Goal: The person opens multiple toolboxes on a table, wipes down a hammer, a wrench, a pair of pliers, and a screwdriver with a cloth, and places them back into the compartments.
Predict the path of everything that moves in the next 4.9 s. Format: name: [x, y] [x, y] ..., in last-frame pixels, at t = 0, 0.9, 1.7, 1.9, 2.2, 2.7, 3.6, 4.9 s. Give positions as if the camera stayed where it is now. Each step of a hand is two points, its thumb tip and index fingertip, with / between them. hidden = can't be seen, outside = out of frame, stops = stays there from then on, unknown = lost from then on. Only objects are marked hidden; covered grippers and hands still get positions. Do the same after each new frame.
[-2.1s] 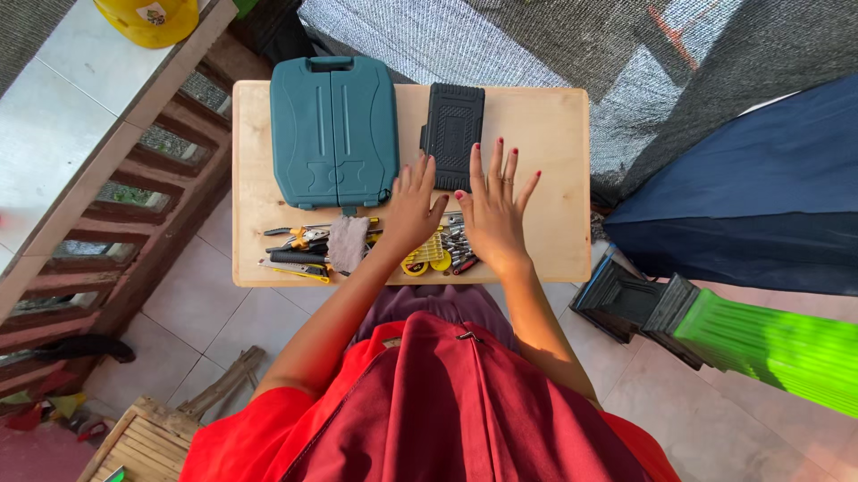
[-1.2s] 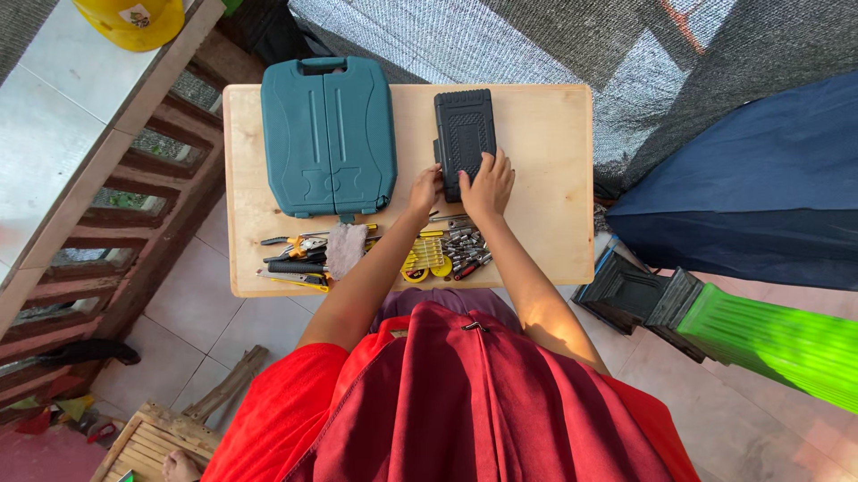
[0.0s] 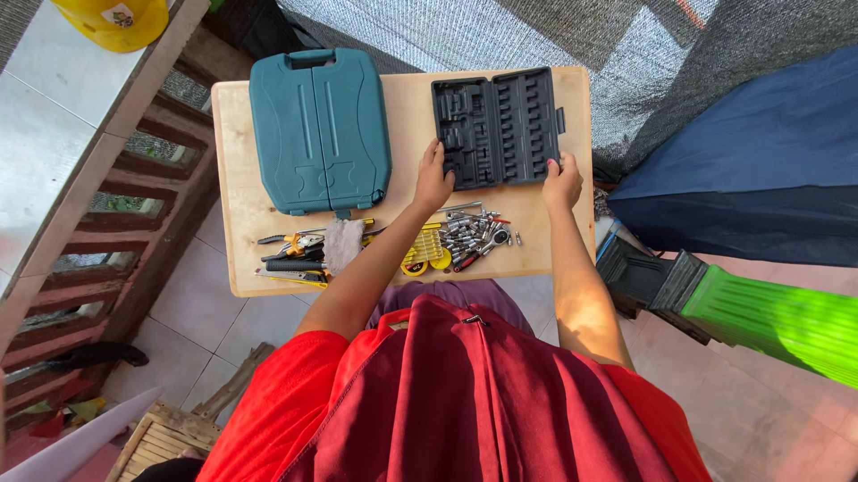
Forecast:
small black socket case: [497, 130] [505, 147] [505, 147] [505, 147] [505, 147] [505, 147] [505, 147] [491, 139]
large teal tool case: [320, 133] [329, 131] [328, 154] [333, 150] [337, 140] [342, 138] [328, 147] [315, 144]
left hand: [450, 173]/[439, 141] [280, 172]/[230, 155] [331, 240]/[313, 180] [334, 242]/[333, 186] [338, 201]/[328, 158] [329, 92]/[329, 75] [319, 111]/[307, 79] [453, 202]/[427, 146]
right hand: [551, 159]/[559, 155] [414, 176]/[424, 153] [345, 239]/[326, 195] [351, 235]/[336, 200] [340, 225]/[341, 179] [341, 222]/[325, 169] [350, 212]/[351, 158] [457, 193]/[458, 151]

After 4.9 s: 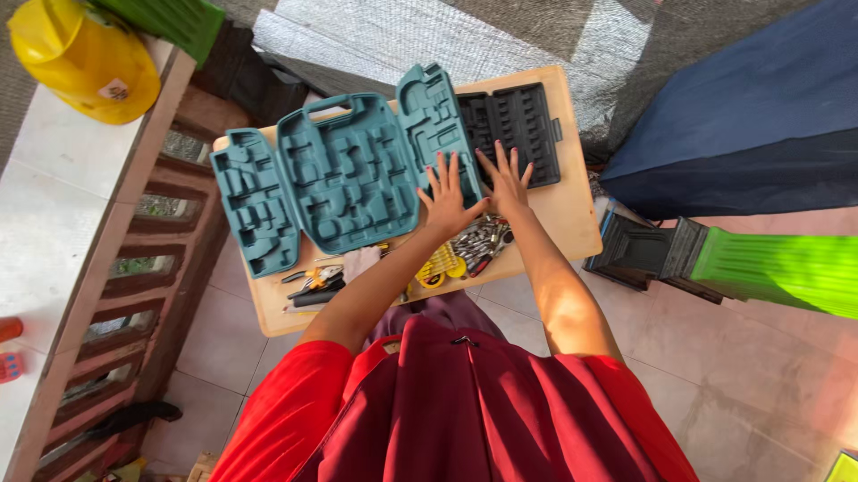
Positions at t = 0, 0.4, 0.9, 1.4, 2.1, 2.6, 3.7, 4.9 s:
small black socket case: [509, 137] [526, 133] stops
large teal tool case: [349, 174] [342, 170] [344, 177] [336, 188] [335, 183] [350, 200] [338, 187] [324, 181]
grayish-pink cloth: [359, 264] [359, 264] [359, 264] [359, 264] [359, 264] [359, 297] [470, 192] [347, 193]
left hand: [489, 203]/[454, 154] [484, 205]/[468, 154] [476, 211]/[469, 163] [364, 237]/[353, 210] [359, 242]/[351, 217] [277, 304]/[276, 292] [248, 253]/[225, 248] [354, 218]/[330, 194]
right hand: [486, 194]/[480, 154] [519, 176]/[523, 144] [508, 177]/[513, 147] [422, 211]/[415, 186] [422, 210]/[417, 180] [363, 286]/[368, 272] [460, 187]/[482, 184] [358, 213]/[361, 177]

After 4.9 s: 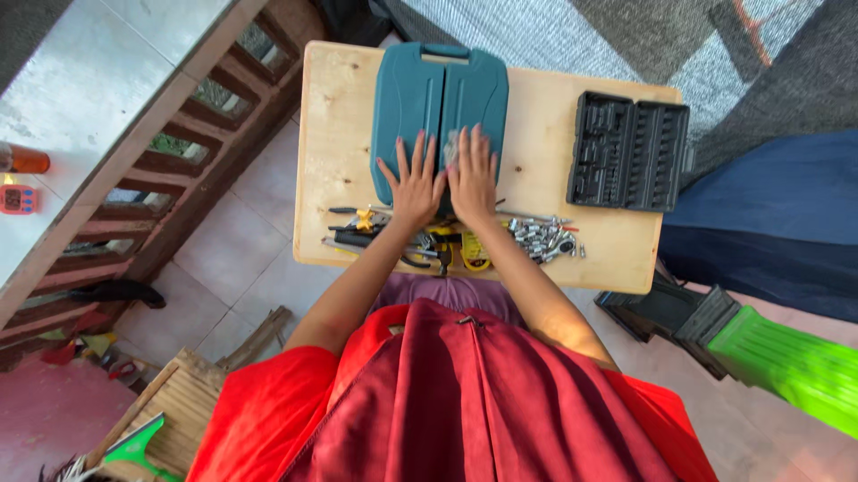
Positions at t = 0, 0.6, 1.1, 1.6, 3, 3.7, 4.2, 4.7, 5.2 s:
large teal tool case: [440, 126] [434, 126] [434, 122] [438, 111] [445, 119] [445, 113] [451, 110] [439, 108] [449, 102]
grayish-pink cloth: [454, 146] [418, 160] [377, 102] [425, 168] hidden [480, 168] [513, 114] [539, 86] [545, 100]
left hand: [441, 174]/[429, 142] [440, 189]/[403, 156] [442, 192]/[371, 155] [432, 194]/[388, 145] [378, 161]/[380, 138] [439, 202]/[446, 155] [437, 124]/[437, 100] [449, 62]/[443, 44] [458, 54]/[446, 38]
right hand: [448, 171]/[469, 137] [423, 167]/[409, 142] [387, 124]/[368, 104] [438, 178]/[417, 166] [397, 180]/[393, 151] [487, 172]/[484, 156] [506, 109]/[515, 96] [540, 86]/[540, 78] [488, 74]/[504, 56]

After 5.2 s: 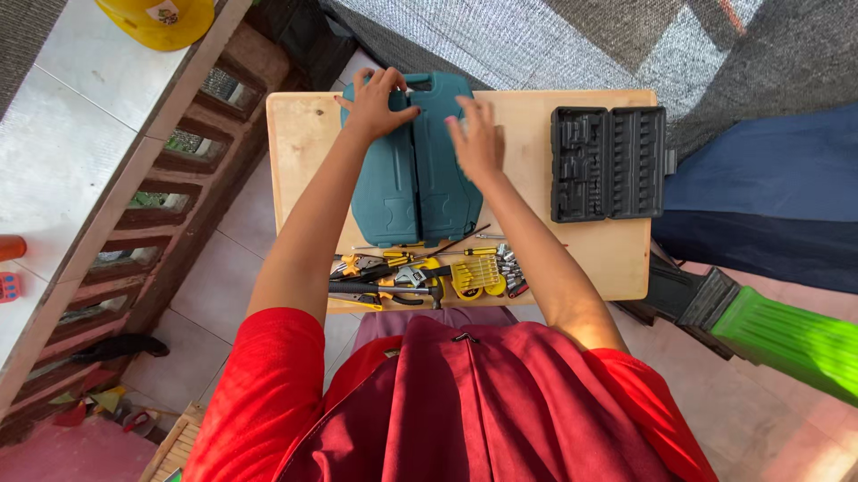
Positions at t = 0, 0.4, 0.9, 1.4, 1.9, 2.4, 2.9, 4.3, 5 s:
small black socket case: [607, 163] [607, 163] [607, 163] [607, 163] [619, 144] [625, 145] [609, 137] [597, 155] [569, 159]
large teal tool case: [413, 159] [398, 163] [396, 168] [394, 169] [400, 153] [413, 160] stops
grayish-pink cloth: [514, 133] [521, 149] [531, 170] [559, 179] [585, 187] [595, 220] [594, 231] [653, 218] [609, 167]
left hand: [414, 108]/[399, 93] [354, 113]/[357, 93] [259, 170]/[237, 135] [254, 192]/[249, 156] [286, 177]/[269, 145] [528, 180]/[544, 165] [546, 176]/[553, 171] [563, 197]/[564, 175] [565, 183]/[545, 176]
right hand: [450, 124]/[463, 102] [402, 169]/[398, 107] [510, 142]/[520, 118] [523, 168]/[533, 168] [565, 179]/[603, 166] [579, 197]/[600, 175] [581, 193]/[598, 175] [661, 186]/[678, 181] [576, 181]/[582, 155]

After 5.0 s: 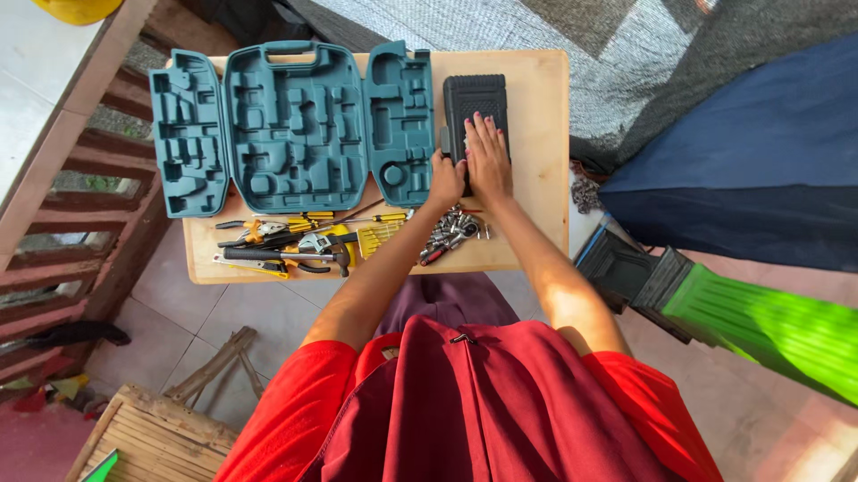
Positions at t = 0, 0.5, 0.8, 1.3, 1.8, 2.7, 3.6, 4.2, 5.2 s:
small black socket case: [476, 127] [490, 131] [487, 117] [478, 129] [492, 120] [504, 125] [490, 123] stops
grayish-pink cloth: [508, 132] [465, 88] [470, 90] [479, 94] [536, 94] [555, 131] [511, 203] [434, 196] [407, 165]
claw hammer with black handle: [286, 256] [286, 256] [286, 256] [286, 256] [286, 256] [286, 256] [286, 256] [286, 256] [290, 221]
left hand: [468, 151]/[453, 146] [463, 151]/[454, 151] [459, 151]/[455, 154] [465, 152]/[454, 146] [491, 168]/[473, 140] [473, 188]/[463, 143] [394, 216]/[390, 181] [243, 238]/[238, 237] [284, 243]/[274, 226]
right hand: [471, 146]/[473, 118] [456, 92]/[456, 67] [468, 160]/[469, 135] [461, 94]/[495, 66] [507, 105]/[536, 66] [553, 141]/[579, 98] [499, 206]/[521, 181] [431, 180]/[441, 181] [404, 148]/[410, 147]

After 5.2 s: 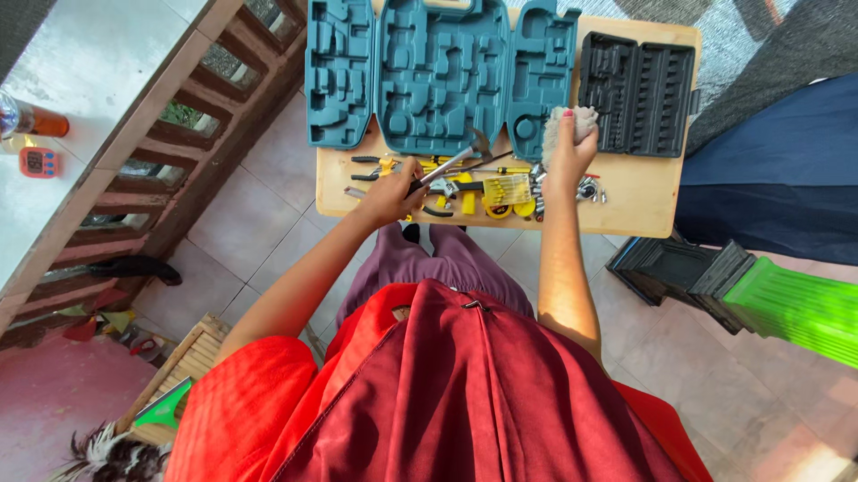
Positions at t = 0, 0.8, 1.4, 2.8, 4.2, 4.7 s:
grayish-pink cloth: [567, 130] [500, 64] [496, 96] [490, 107] [603, 64] [523, 12]
claw hammer with black handle: [440, 170] [478, 126] [466, 140] [432, 68] [479, 99] [483, 110]
left hand: [428, 191]/[419, 174] [468, 164]/[469, 143] [450, 164]/[454, 139] [448, 108]/[453, 102] [468, 135]/[469, 118] [477, 145]/[472, 141]
right hand: [572, 112]/[572, 113] [490, 55]/[502, 66] [478, 68]/[494, 106] [520, 103]/[521, 96] [623, 47]/[605, 49] outside/[526, 6]

